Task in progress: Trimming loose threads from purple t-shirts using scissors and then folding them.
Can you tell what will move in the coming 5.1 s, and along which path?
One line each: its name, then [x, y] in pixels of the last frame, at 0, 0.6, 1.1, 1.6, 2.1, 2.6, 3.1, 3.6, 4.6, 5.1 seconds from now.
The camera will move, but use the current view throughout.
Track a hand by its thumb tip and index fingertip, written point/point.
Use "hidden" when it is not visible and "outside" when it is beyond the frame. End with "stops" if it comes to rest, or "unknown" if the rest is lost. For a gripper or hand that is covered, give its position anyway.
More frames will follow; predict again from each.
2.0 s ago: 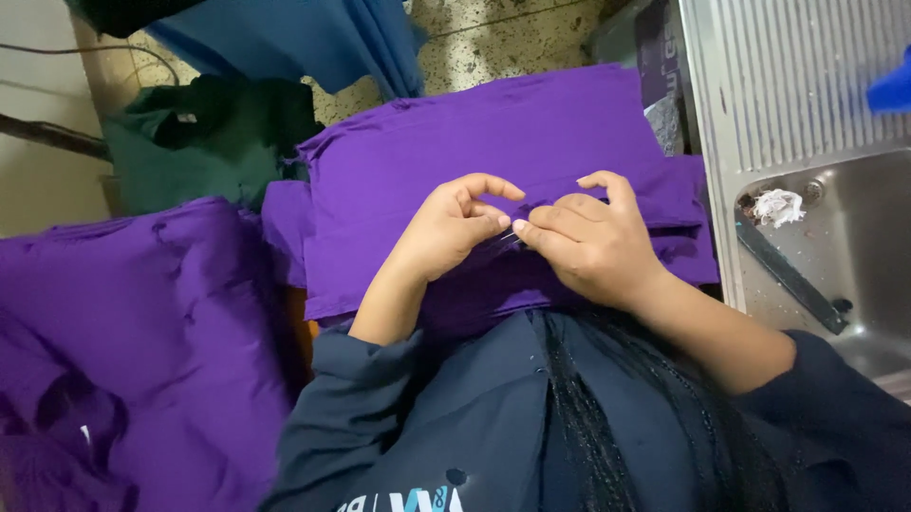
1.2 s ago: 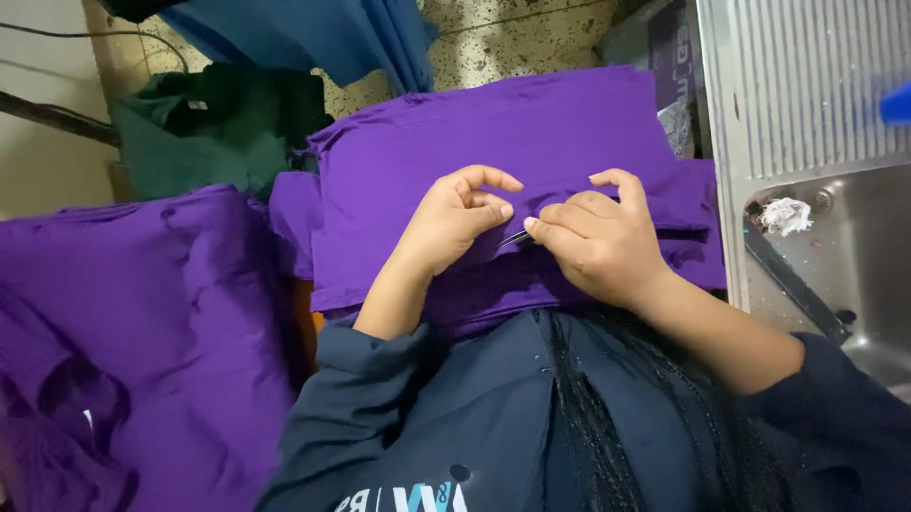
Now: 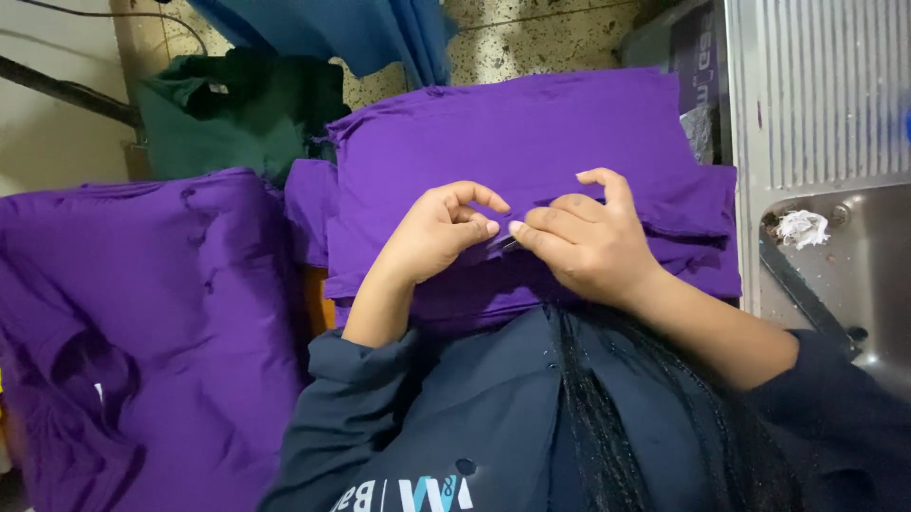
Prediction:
small dark thread snips: [512, 240] [499, 243] [473, 249] [464, 250] [443, 256] [420, 254] [435, 252] [430, 258] [407, 265] [398, 257]
purple t-shirt: [515, 162] [509, 166] [506, 167] [499, 169] [492, 170] [478, 173] [473, 174] [471, 176] [471, 173] [465, 171]
left hand: [492, 230]/[505, 208] [484, 224]/[493, 202] [476, 218]/[483, 196] [445, 243]/[459, 218] [440, 237]/[447, 211] [404, 256]/[414, 235] [404, 257]/[419, 237] [405, 258]/[421, 234] [416, 240]/[423, 216] [384, 263]/[389, 240]
right hand: [526, 229]/[522, 233] [517, 230]/[508, 236] [489, 237]/[484, 242] [478, 236]/[472, 241] [450, 241]/[452, 247] [430, 243]/[431, 246] [448, 241]/[447, 239] [440, 245]/[441, 251] [421, 255]/[416, 257] [406, 244]/[404, 246]

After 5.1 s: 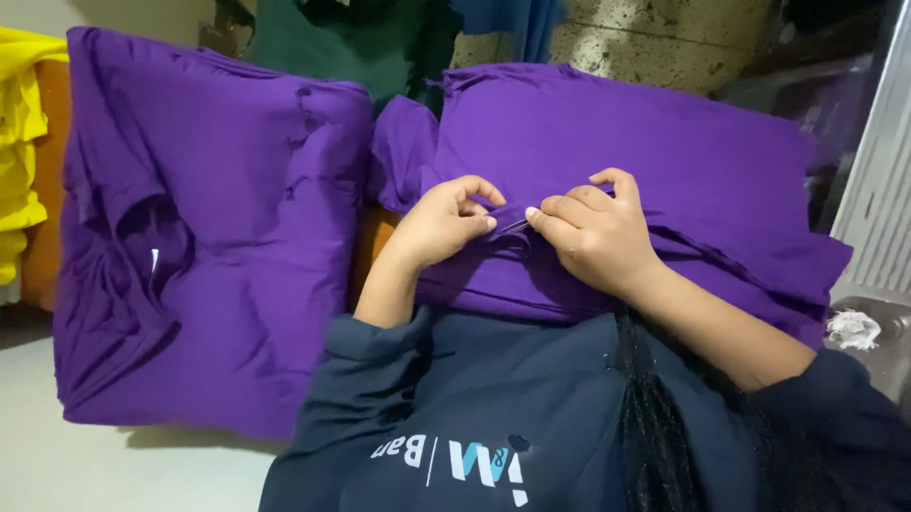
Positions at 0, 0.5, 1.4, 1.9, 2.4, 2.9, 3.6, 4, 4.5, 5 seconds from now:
small dark thread snips: [525, 225] [528, 228] [518, 239] [514, 229] [524, 228] [526, 235] [515, 243] [515, 238] [517, 239] [519, 246]
left hand: [490, 226]/[502, 205] [498, 228]/[514, 206] [518, 215]/[525, 190] [489, 228]/[502, 209] [496, 230]/[512, 207] [504, 229]/[518, 203] [506, 216]/[513, 194] [488, 236]/[496, 211] [496, 242]/[507, 216] [498, 239]/[508, 216]
right hand: [541, 214]/[535, 215] [545, 223]/[540, 221] [533, 224]/[525, 230] [536, 216]/[525, 220] [536, 216]/[535, 219] [539, 226]/[537, 228] [531, 230]/[527, 237] [525, 227]/[526, 232] [531, 229]/[530, 234] [535, 236]/[530, 241]

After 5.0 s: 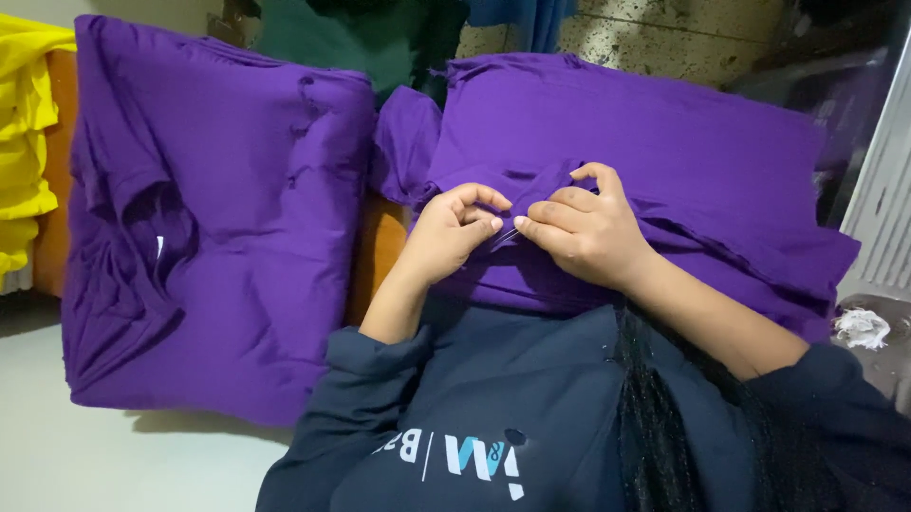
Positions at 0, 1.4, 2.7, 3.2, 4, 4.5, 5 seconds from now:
left hand: [495, 228]/[506, 204] [481, 240]/[483, 212] [498, 230]/[500, 200] [502, 229]/[505, 202] [509, 225]/[509, 200] [506, 221]/[506, 203] [500, 218]/[503, 207]

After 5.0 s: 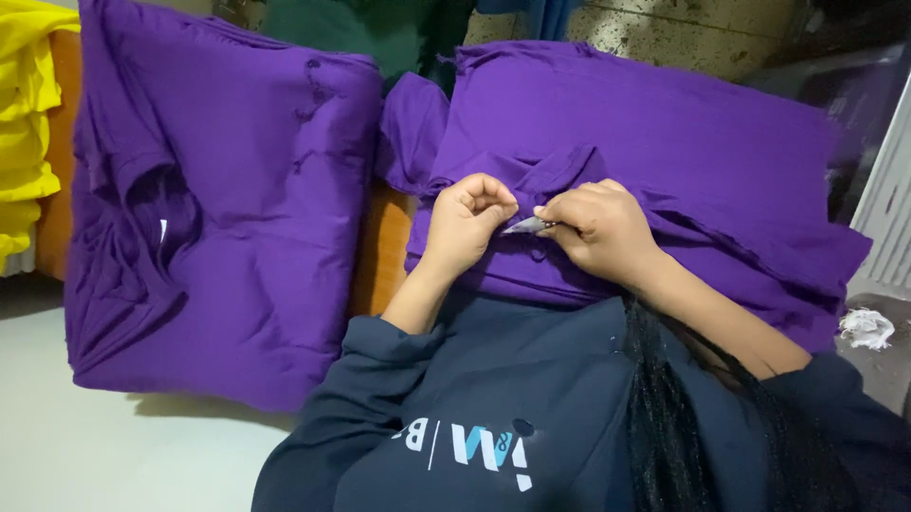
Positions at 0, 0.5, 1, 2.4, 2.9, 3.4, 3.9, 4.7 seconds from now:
small dark thread snips: [532, 225] [730, 190] hidden [909, 271] outside outside [857, 333] outside
purple t-shirt: [638, 148] [644, 144] [727, 171] [704, 146] [716, 153] [716, 205] [681, 188] [706, 220]
left hand: [511, 206]/[514, 195] [536, 229]/[540, 210] [552, 55]/[561, 65] [434, 121]/[411, 127] [426, 106]/[444, 92] [420, 235]/[447, 211] [447, 246]/[462, 206] [428, 252]/[444, 253]
right hand: [544, 228]/[549, 221] [705, 209]/[734, 178] outside outside outside outside [818, 344]/[842, 295] outside/[906, 335]

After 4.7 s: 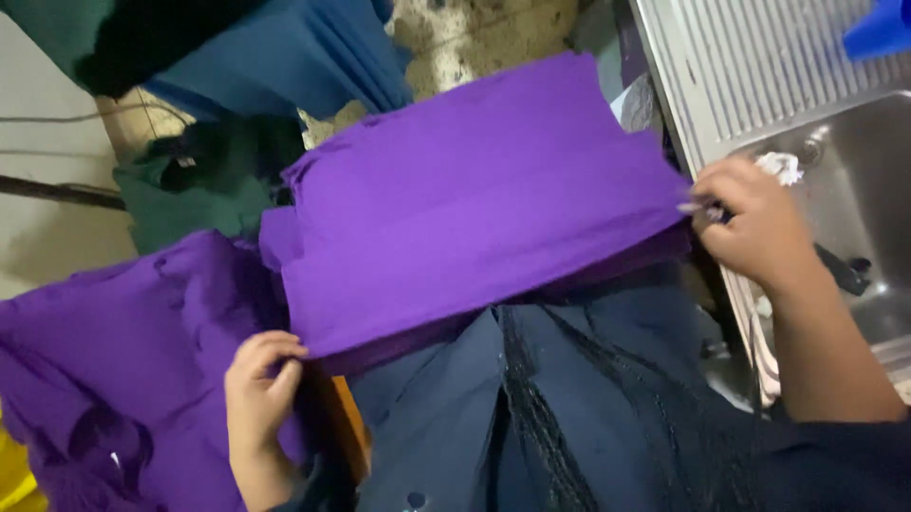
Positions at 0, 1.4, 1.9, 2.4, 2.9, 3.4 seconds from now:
small dark thread snips: [710, 210] [700, 195] [706, 197] [709, 208] [701, 209] [609, 67]
purple t-shirt: [477, 210] [503, 161] [503, 151] [497, 153] [488, 165] [481, 160]
left hand: [292, 364]/[304, 357] [636, 136]/[634, 128] [637, 128]/[634, 124] [657, 111]/[660, 110] [648, 127]/[654, 124] [643, 270]/[693, 220]
right hand: [706, 216]/[688, 199] [692, 213]/[688, 206] [694, 207]/[689, 204] [691, 214]/[689, 214] [692, 223]/[680, 218] [592, 87]/[598, 76]

